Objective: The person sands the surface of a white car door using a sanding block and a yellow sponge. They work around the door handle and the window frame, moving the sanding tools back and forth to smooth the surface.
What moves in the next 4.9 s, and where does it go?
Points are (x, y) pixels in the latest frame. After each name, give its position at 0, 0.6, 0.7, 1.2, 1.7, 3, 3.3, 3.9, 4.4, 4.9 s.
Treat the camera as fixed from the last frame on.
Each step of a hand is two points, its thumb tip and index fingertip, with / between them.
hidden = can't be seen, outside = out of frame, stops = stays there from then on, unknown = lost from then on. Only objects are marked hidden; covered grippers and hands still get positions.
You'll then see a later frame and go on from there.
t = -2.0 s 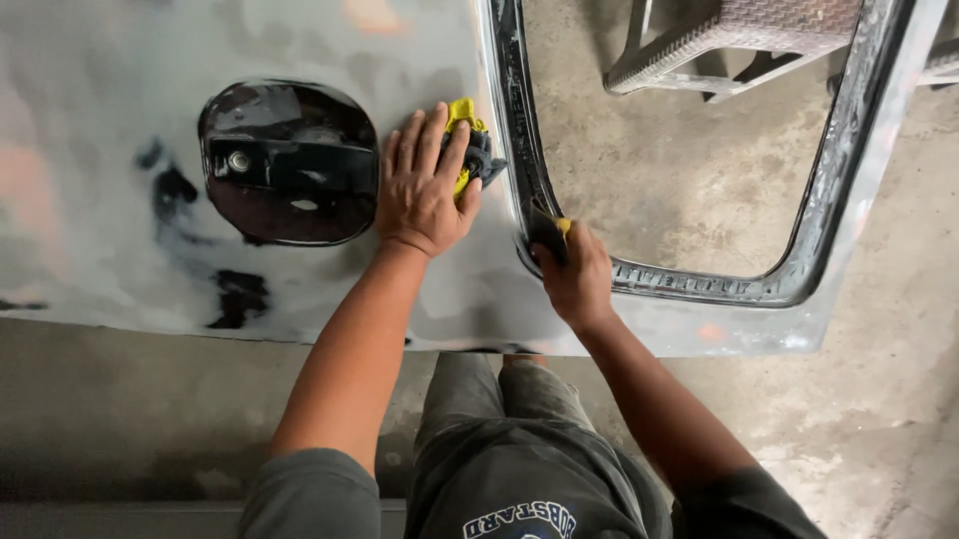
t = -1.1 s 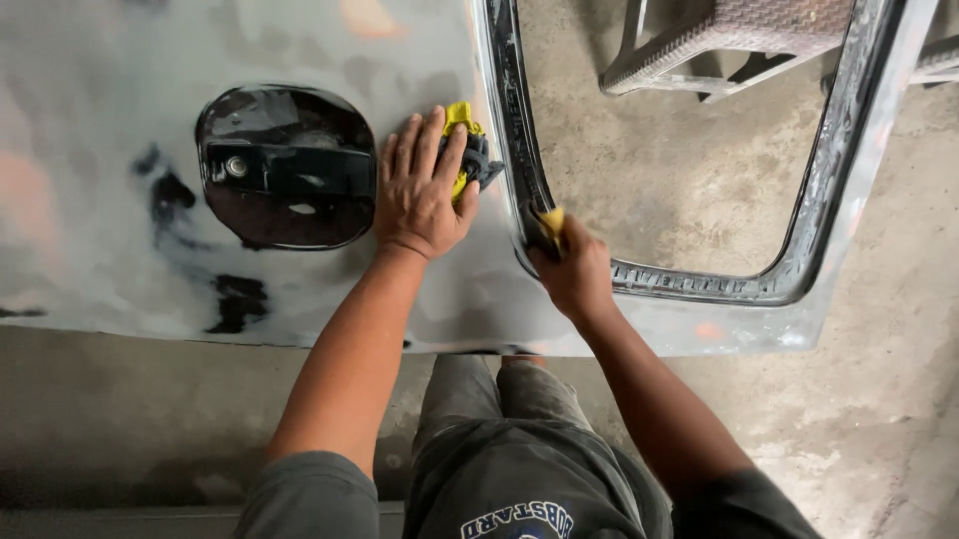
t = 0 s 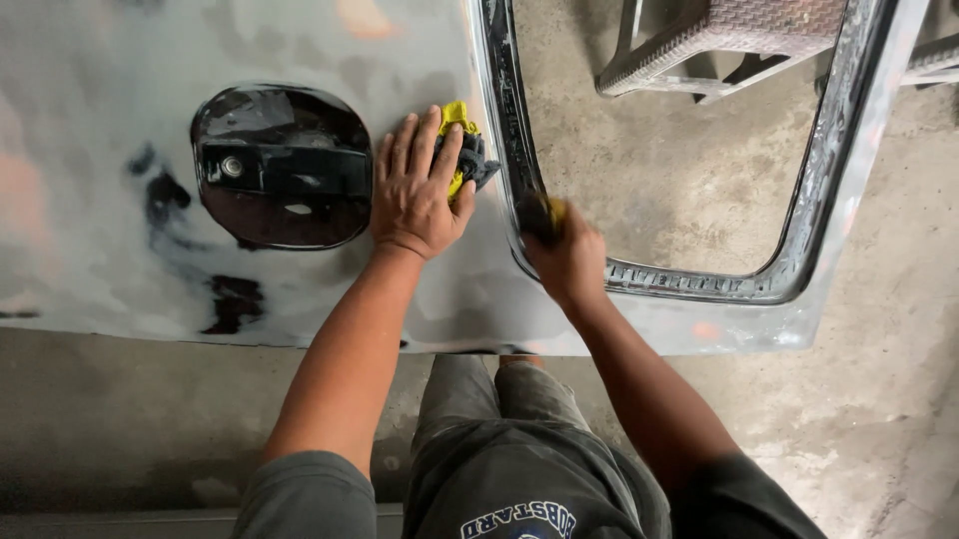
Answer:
yellow and dark gray rag: (462, 153) (460, 154) (461, 154) (463, 155) (461, 155) (464, 155) (465, 151) (466, 154) (465, 159) (493, 233)
yellow sponge wrapped in black sandpaper: (544, 217) (525, 196) (519, 163) (523, 177) (549, 246) (530, 169) (544, 222) (558, 239) (544, 218) (537, 214)
left hand: (470, 183)/(455, 125) (469, 186)/(454, 126) (470, 186)/(455, 126) (471, 187)/(457, 128) (470, 186)/(455, 126) (471, 187)/(457, 128) (471, 186)/(455, 126) (473, 187)/(455, 126) (477, 190)/(446, 135) (496, 261)/(473, 215)
right hand: (528, 234)/(546, 209) (519, 209)/(544, 200) (515, 182)/(540, 176) (519, 193)/(541, 184) (534, 257)/(561, 239) (510, 184)/(547, 177) (528, 225)/(556, 215) (545, 257)/(570, 234) (534, 241)/(562, 224) (536, 237)/(554, 215)

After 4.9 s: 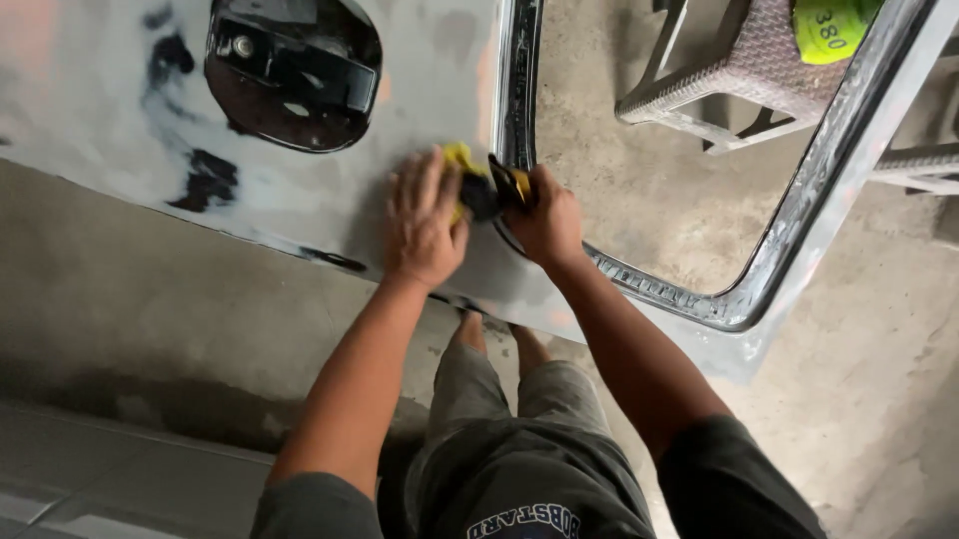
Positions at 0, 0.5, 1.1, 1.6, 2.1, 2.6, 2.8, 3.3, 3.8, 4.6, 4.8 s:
yellow and dark gray rag: (466, 184) (447, 160) (445, 161) (501, 38) (484, 187) (522, 258) (470, 157) (425, 117) (430, 119) (424, 112) (424, 111)
yellow sponge wrapped in black sandpaper: (511, 184) (509, 184) (508, 184) (585, 266) (585, 257) (648, 224) (604, 219) (528, 211) (538, 225) (508, 195) (523, 209)
left hand: (463, 213)/(452, 161) (457, 188)/(433, 136) (450, 187)/(430, 139) (493, 86)/(509, 48) (511, 209)/(506, 187) (544, 281)/(537, 279) (462, 178)/(472, 146) (449, 147)/(404, 97) (451, 151)/(407, 99) (455, 164)/(425, 105) (457, 164)/(421, 106)
right hand: (505, 205)/(526, 189) (500, 203)/(524, 186) (499, 198)/(523, 192) (563, 270)/(586, 267) (562, 263)/(588, 257) (610, 235)/(625, 227) (575, 240)/(587, 227) (517, 231)/(526, 201) (525, 240)/(546, 228) (497, 210)/(516, 195) (511, 225)/(534, 217)

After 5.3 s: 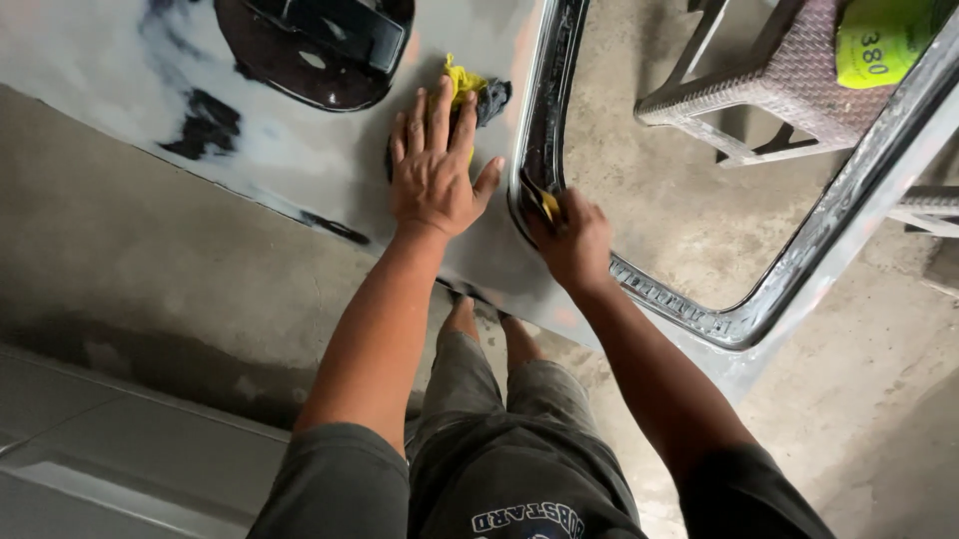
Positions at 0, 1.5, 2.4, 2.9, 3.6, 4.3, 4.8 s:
yellow and dark gray rag: (472, 99) (474, 93) (471, 91) (477, 97) (528, 225) (563, 201) (478, 147)
yellow sponge wrapped in black sandpaper: (542, 202) (554, 205) (545, 195) (542, 175) (633, 263) (674, 261) (655, 252)
left hand: (499, 158)/(470, 90) (499, 150)/(465, 88) (501, 152)/(470, 87) (499, 156)/(468, 90) (561, 255)/(553, 234) (577, 232)/(573, 186) (474, 175)/(467, 134)
right hand: (532, 215)/(555, 209) (540, 219)/(566, 206) (534, 208)/(564, 204) (532, 194)/(559, 187) (606, 273)/(632, 258) (651, 269)/(668, 253) (634, 266)/(653, 243)

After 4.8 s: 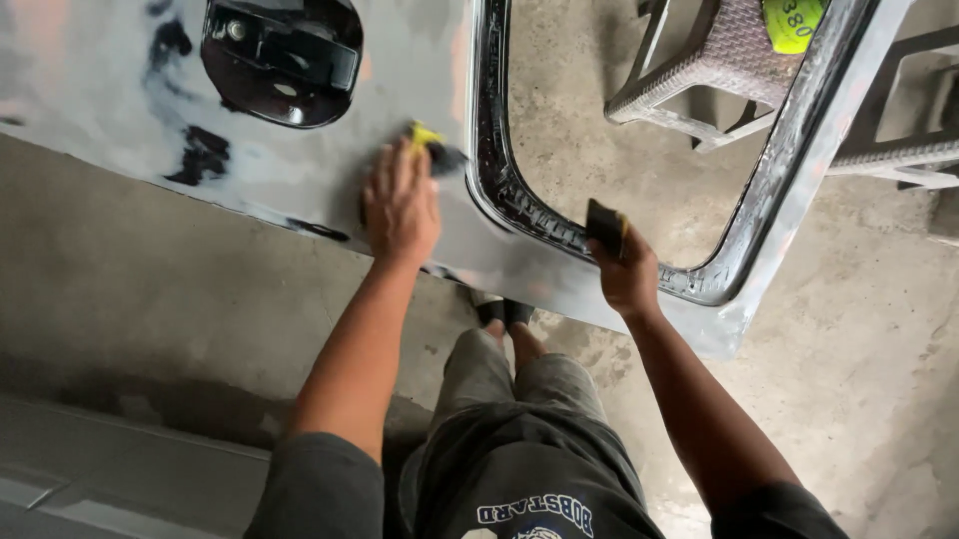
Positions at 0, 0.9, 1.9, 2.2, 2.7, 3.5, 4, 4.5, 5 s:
yellow and dark gray rag: (429, 156) (391, 147) (385, 159) stops
yellow sponge wrapped in black sandpaper: (607, 228) (478, 167) (448, 156) (479, 179) (482, 183) (441, 145) (440, 150) (456, 164) (466, 174)
left hand: (429, 180)/(418, 146) (418, 173)/(388, 143) (409, 181)/(374, 151) stops
right hand: (590, 243)/(604, 220) (473, 187)/(480, 173) (442, 181)/(448, 155) (472, 203)/(480, 180) (474, 206)/(493, 193) (434, 167)/(445, 148) (438, 172)/(446, 144) (452, 187)/(465, 169) (458, 196)/(465, 177)

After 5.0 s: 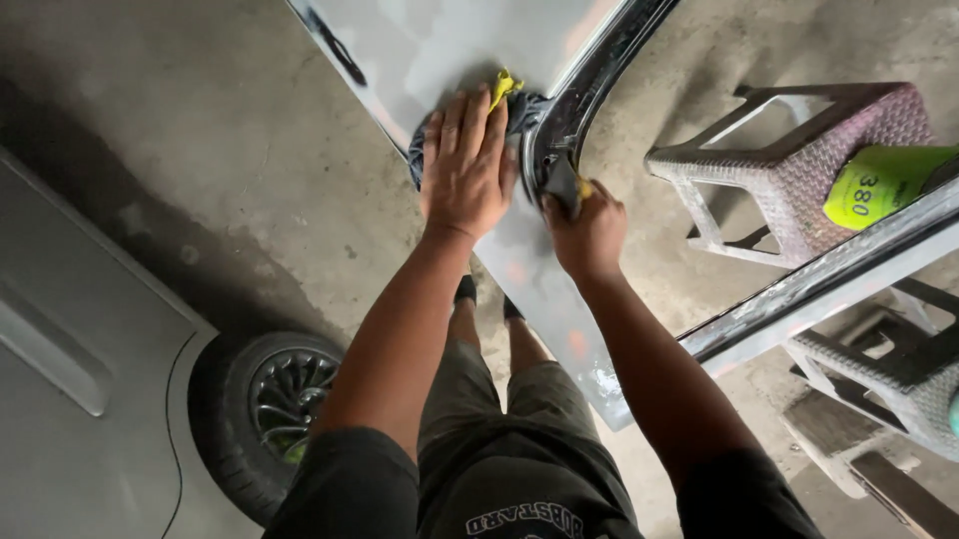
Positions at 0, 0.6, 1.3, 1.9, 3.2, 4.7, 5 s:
yellow and dark gray rag: (502, 111) (503, 111) (507, 107) (503, 107) (505, 113) (516, 148) (559, 259)
yellow sponge wrapped in black sandpaper: (566, 186) (562, 137) (564, 171) (566, 171) (568, 181) (641, 298) (646, 304)
left hand: (508, 151)/(497, 98) (512, 153)/(498, 100) (514, 148)/(502, 96) (510, 146)/(497, 93) (513, 149)/(501, 98) (522, 187)/(525, 145) (592, 302)/(577, 253)
right hand: (544, 200)/(563, 187) (541, 159)/(559, 143) (545, 186)/(563, 175) (546, 188)/(571, 179) (547, 197)/(570, 187) (610, 310)/(624, 313) (615, 309)/(629, 307)

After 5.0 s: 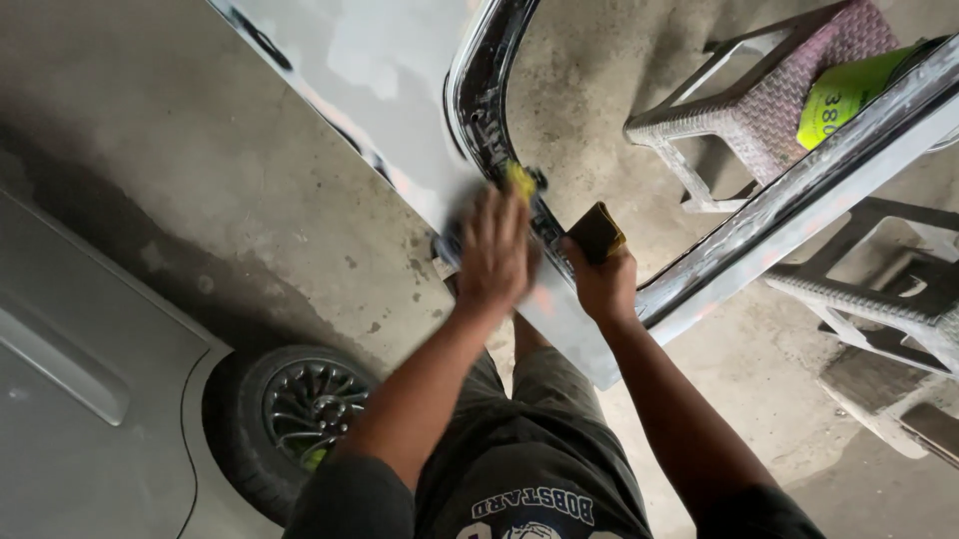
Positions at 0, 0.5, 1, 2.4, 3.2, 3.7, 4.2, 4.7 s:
yellow and dark gray rag: (506, 199) (452, 73) (506, 118) (531, 171) (523, 181) (531, 171) (503, 141) (502, 145)
yellow sponge wrapped in black sandpaper: (596, 234) (582, 219) (594, 202) (584, 164) (616, 216) (608, 185) (599, 177) (588, 143)
left hand: (543, 237)/(522, 191) (470, 105)/(441, 50) (532, 159)/(501, 112) (549, 195)/(513, 169) (561, 175)/(509, 186) (529, 173)/(503, 170) (542, 175)/(510, 130) (557, 186)/(512, 146)
right hand: (567, 242)/(582, 240) (567, 233)/(581, 225) (584, 215)/(604, 208) (577, 179)/(598, 172) (603, 223)/(628, 213) (589, 191)/(612, 178) (587, 185)/(606, 172) (577, 158)/(599, 148)

